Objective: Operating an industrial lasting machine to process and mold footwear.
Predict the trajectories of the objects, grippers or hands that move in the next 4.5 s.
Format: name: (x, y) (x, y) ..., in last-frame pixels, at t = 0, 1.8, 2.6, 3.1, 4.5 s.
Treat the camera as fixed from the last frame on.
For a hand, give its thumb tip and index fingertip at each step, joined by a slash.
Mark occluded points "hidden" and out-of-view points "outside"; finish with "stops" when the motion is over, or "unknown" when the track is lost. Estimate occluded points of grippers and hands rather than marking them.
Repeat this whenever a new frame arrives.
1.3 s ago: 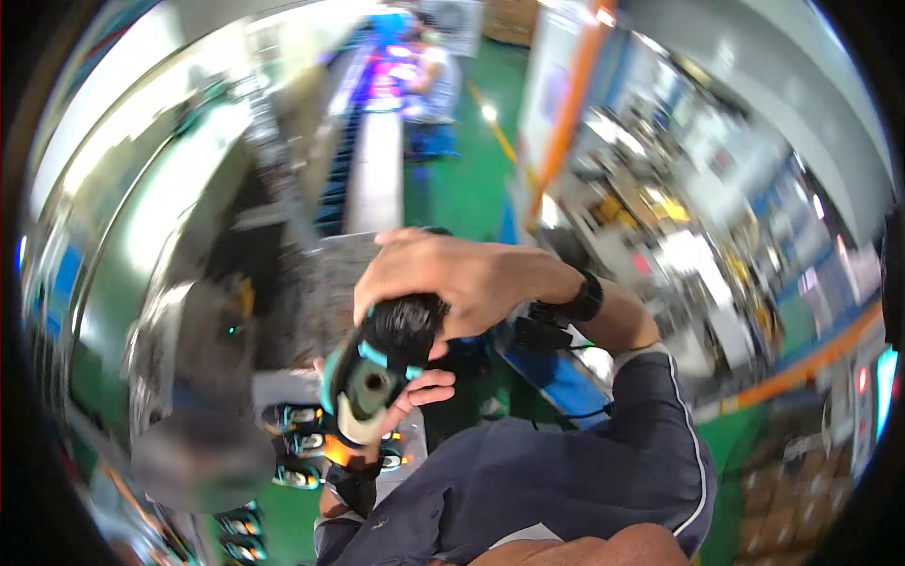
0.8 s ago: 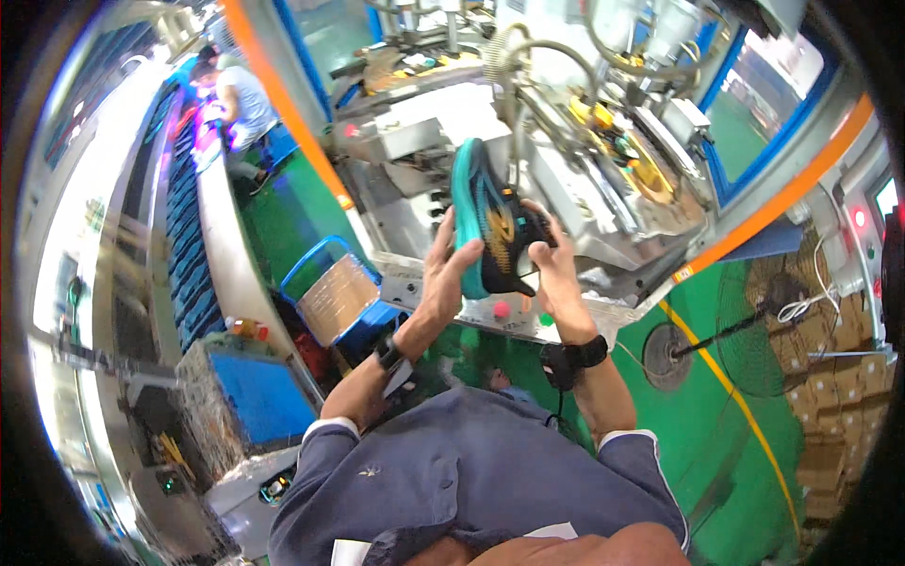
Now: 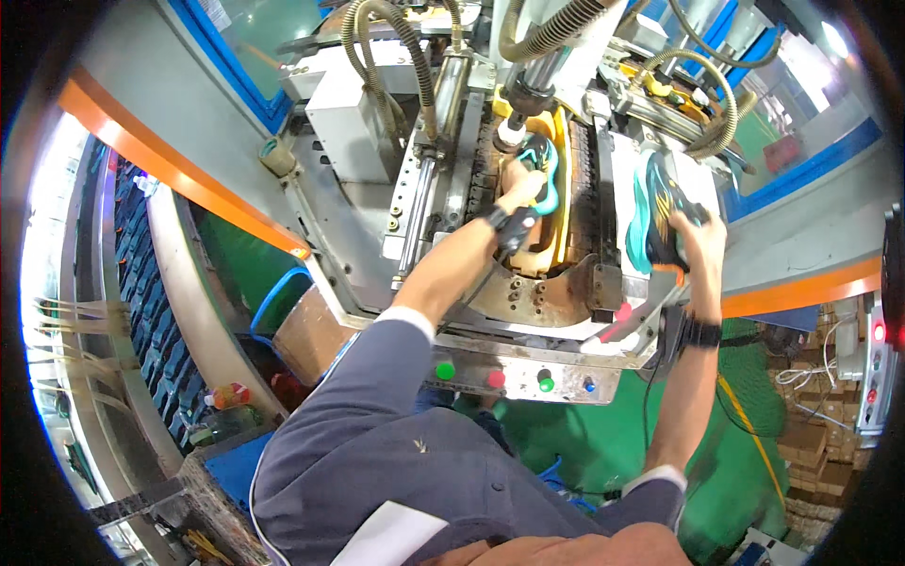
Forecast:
black and teal sneaker: (662, 212) hidden hidden hidden (576, 218)
black and teal sneaker: (536, 170) outside outside hidden hidden
black and teal sneaker: (334, 556) (334, 556) outside outside hidden
left hand: (541, 178)/(529, 170) outside (371, 539)/(374, 541) (387, 565)/outside (344, 425)/(340, 395)
right hand: (674, 216)/(686, 206) (434, 349)/(429, 330) (442, 316)/(446, 294) (429, 344)/(424, 326) (535, 417)/(536, 403)

